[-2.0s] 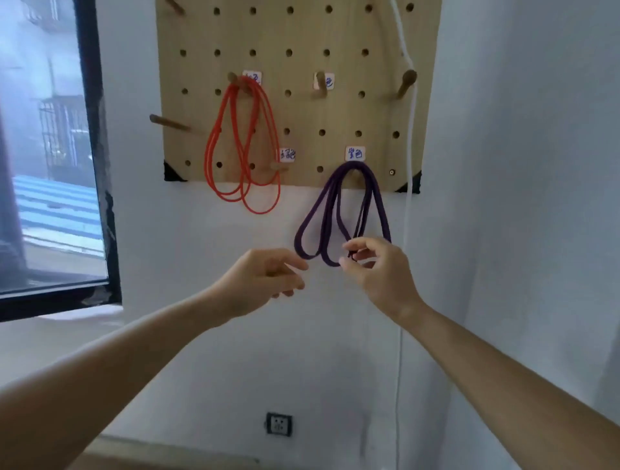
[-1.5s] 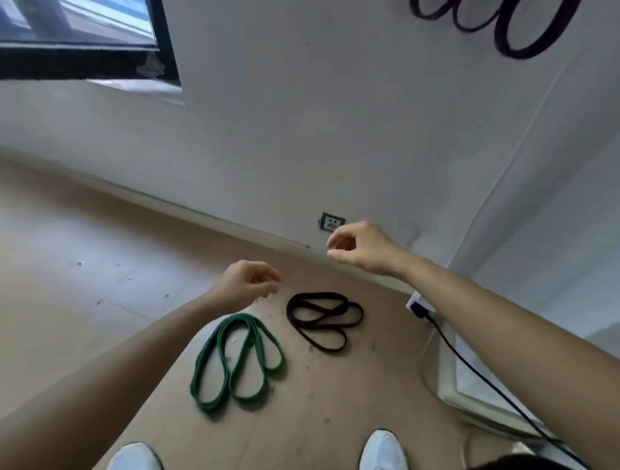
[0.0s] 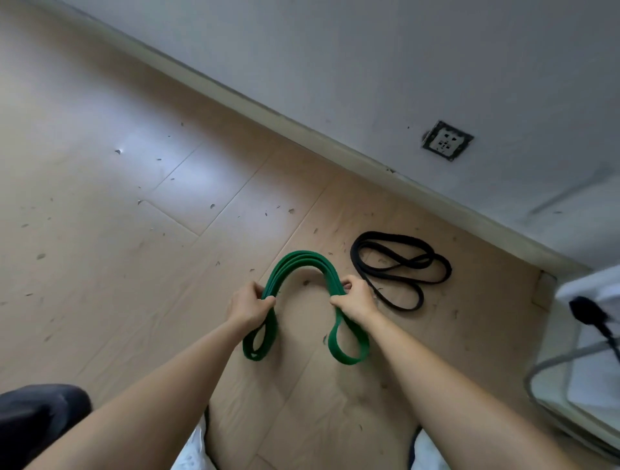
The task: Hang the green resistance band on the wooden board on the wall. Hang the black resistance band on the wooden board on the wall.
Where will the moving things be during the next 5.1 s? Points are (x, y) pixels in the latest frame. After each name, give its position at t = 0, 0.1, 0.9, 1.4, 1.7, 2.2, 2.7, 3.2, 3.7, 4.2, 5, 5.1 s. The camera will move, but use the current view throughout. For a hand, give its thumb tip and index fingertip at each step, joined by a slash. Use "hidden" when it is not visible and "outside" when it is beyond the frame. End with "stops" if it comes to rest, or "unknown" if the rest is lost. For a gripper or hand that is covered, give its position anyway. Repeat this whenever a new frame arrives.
black resistance band: (397, 267) (397, 267) (397, 267) (397, 267) (397, 267) (397, 267) (397, 267) (397, 267) (397, 267) (389, 266) (387, 280) (391, 277)
left hand: (273, 299)/(266, 297) (283, 297)/(275, 294) outside unknown

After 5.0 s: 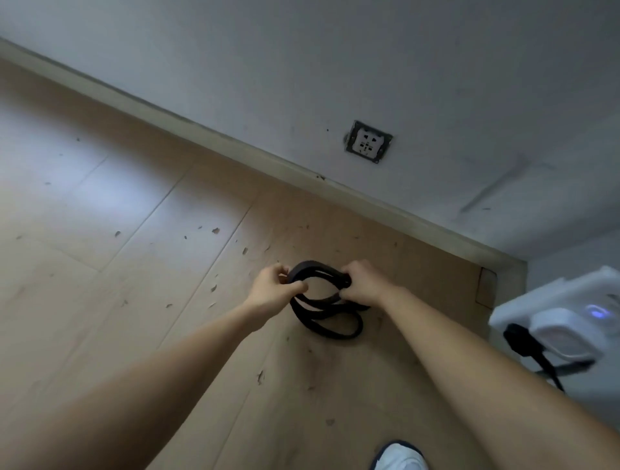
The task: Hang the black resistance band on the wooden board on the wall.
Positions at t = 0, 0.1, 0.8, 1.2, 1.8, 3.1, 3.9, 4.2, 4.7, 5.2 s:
black resistance band: (325, 298) (325, 297) (171, 332) hidden hidden hidden hidden hidden hidden hidden
left hand: (306, 287)/(297, 281) (309, 285)/(299, 276) (203, 238)/(203, 200) (87, 343)/(87, 293) unknown
right hand: (342, 296)/(340, 294) (344, 294)/(342, 292) (242, 251)/(240, 227) unknown

